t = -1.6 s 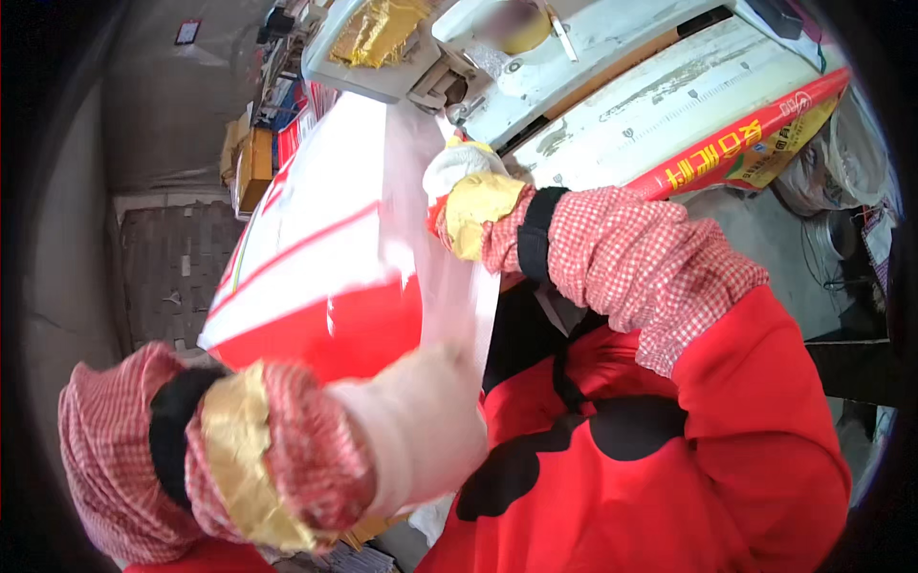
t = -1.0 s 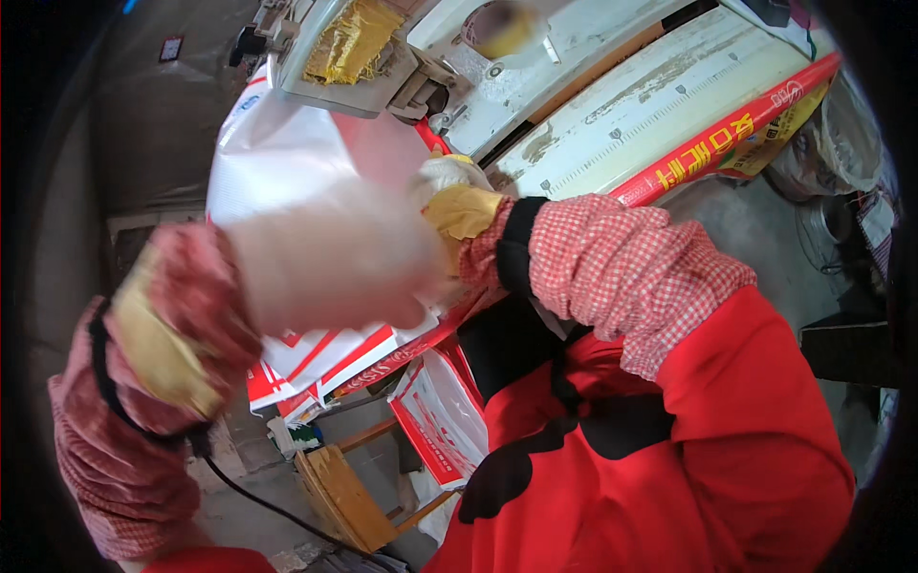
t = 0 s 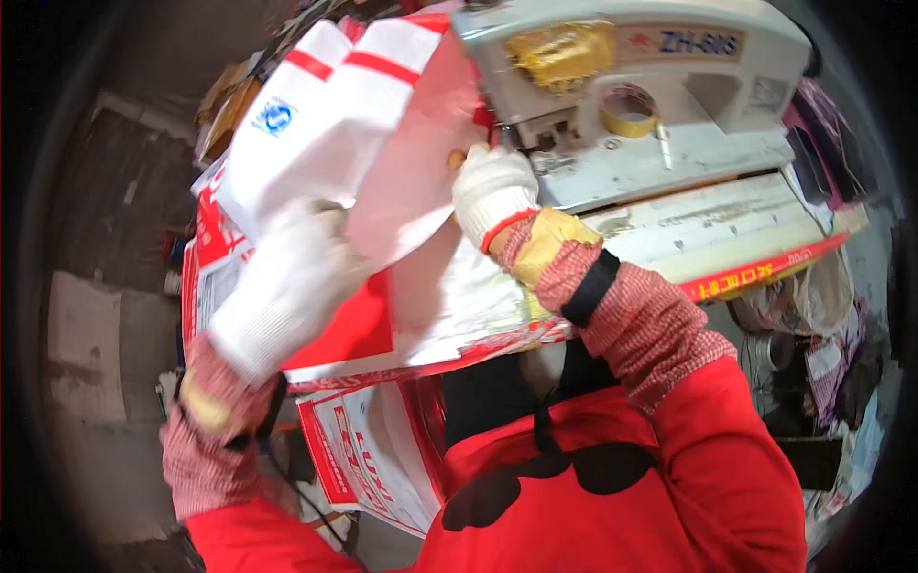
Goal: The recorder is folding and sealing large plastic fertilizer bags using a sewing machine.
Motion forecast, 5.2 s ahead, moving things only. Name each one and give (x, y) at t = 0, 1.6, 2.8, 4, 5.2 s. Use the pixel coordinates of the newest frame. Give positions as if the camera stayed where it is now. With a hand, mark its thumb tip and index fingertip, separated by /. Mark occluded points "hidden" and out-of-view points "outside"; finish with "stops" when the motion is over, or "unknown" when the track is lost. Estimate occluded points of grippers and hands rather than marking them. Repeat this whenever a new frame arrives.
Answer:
red and white LUXI fertilizer bag: (344, 136) (374, 478) (398, 488) stops
red and white LUXI fertilizer bag: (337, 315) (337, 315) (276, 279) (269, 277) (282, 324)
left hand: (335, 264)/(334, 264) (475, 548)/(481, 541) (391, 260)/(390, 260) (398, 224)/(379, 218) (353, 492)/(358, 484)
right hand: (455, 194)/(458, 168) (390, 381)/(398, 380) (424, 220)/(430, 230) (381, 211)/(403, 224) (397, 190)/(398, 180)

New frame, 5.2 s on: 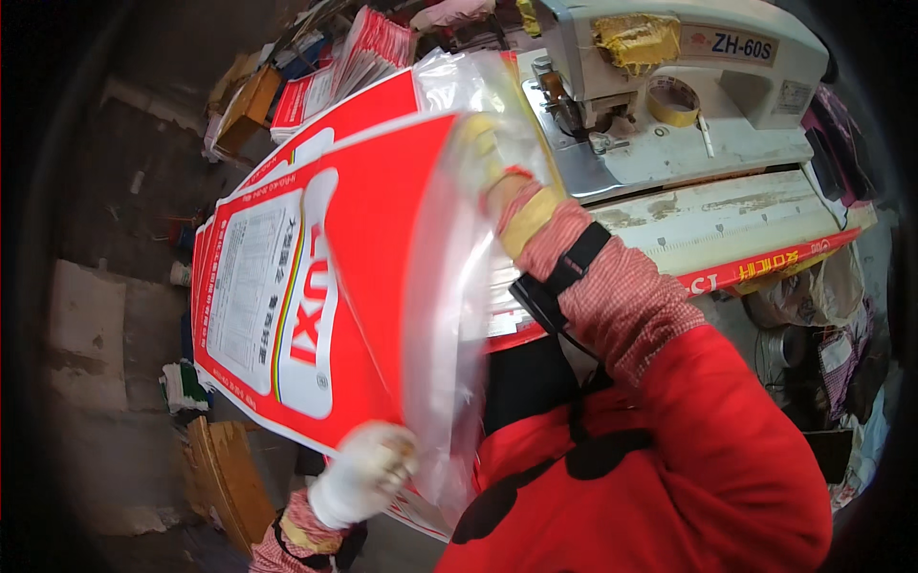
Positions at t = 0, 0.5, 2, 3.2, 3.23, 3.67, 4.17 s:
red and white LUXI fertilizer bag: (337, 286) (355, 311) (383, 273) (456, 313) (455, 313) (449, 313) (409, 260)
left hand: (397, 479)/(403, 470) (432, 163)/(456, 95) outside (536, 104)/(537, 104) (534, 104)/(533, 106) (516, 112)/(512, 110) (457, 72)/(464, 64)
right hand: (449, 164)/(448, 155) (410, 219)/(416, 173) (591, 273)/(583, 244) (675, 339)/(664, 328) (676, 336)/(667, 325) (667, 336)/(658, 307) (550, 172)/(545, 164)

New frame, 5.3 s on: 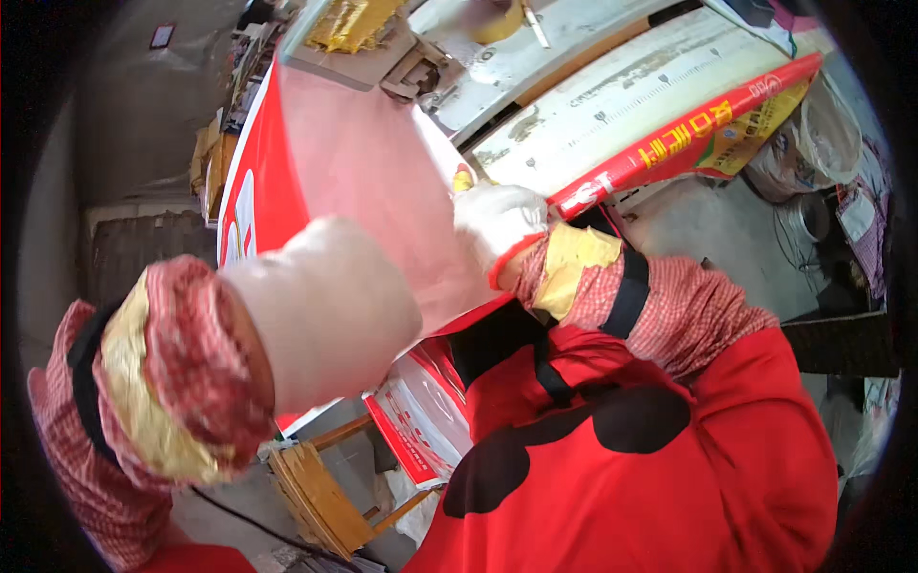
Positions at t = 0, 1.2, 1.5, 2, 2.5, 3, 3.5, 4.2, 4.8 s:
red and white LUXI fertilizer bag: (337, 215) (308, 196) (296, 202) (287, 220) (267, 209) (328, 241) (326, 238) (349, 259) (354, 269)
left hand: (392, 362)/(387, 360) (438, 309)/(421, 284) (436, 321)/(407, 310) (435, 314)/(436, 306) (431, 155)/(429, 141) (445, 189)/(427, 165) (417, 126)/(396, 118) (505, 387)/(482, 314) (452, 448)/(444, 403)
right hand: (470, 198)/(474, 180) (456, 156)/(454, 151) (445, 152)/(451, 162) (466, 157)/(459, 149) (454, 188)/(459, 178) (508, 255)/(524, 236) (493, 265)/(499, 241) (492, 213)/(506, 195) (494, 216)/(465, 193)

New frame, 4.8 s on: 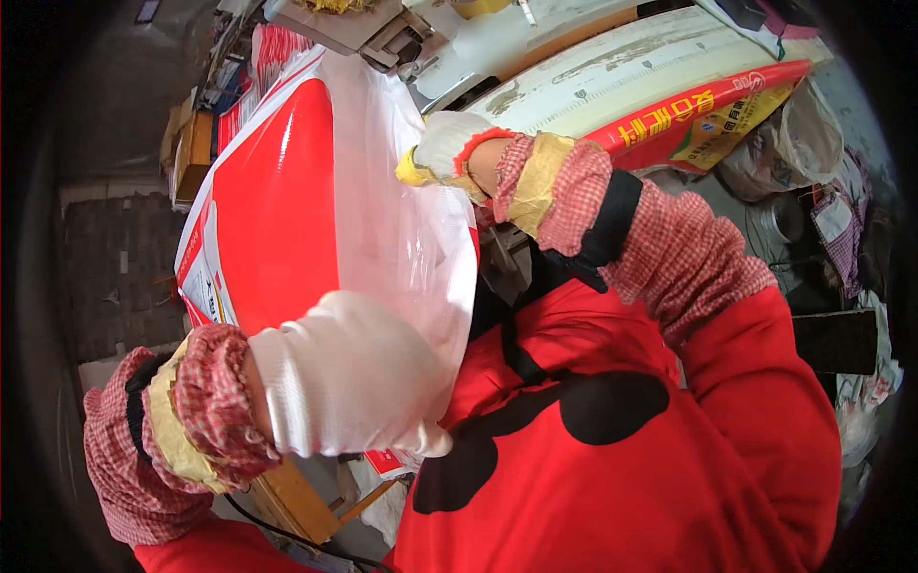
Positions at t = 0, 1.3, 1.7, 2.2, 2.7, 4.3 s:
red and white LUXI fertilizer bag: (316, 236) (280, 197) (278, 159) (239, 145) (240, 128) (356, 441)
left hand: (417, 427)/(408, 378) (366, 362)/(357, 346) (422, 265)/(427, 249) (352, 157)/(366, 160) (353, 96)/(351, 97) (453, 480)/(456, 472)
right hand: (462, 190)/(433, 166) (394, 164)/(403, 162) (385, 165)/(396, 162) (397, 135)/(403, 130) (368, 112)/(363, 111) (355, 321)/(355, 314)

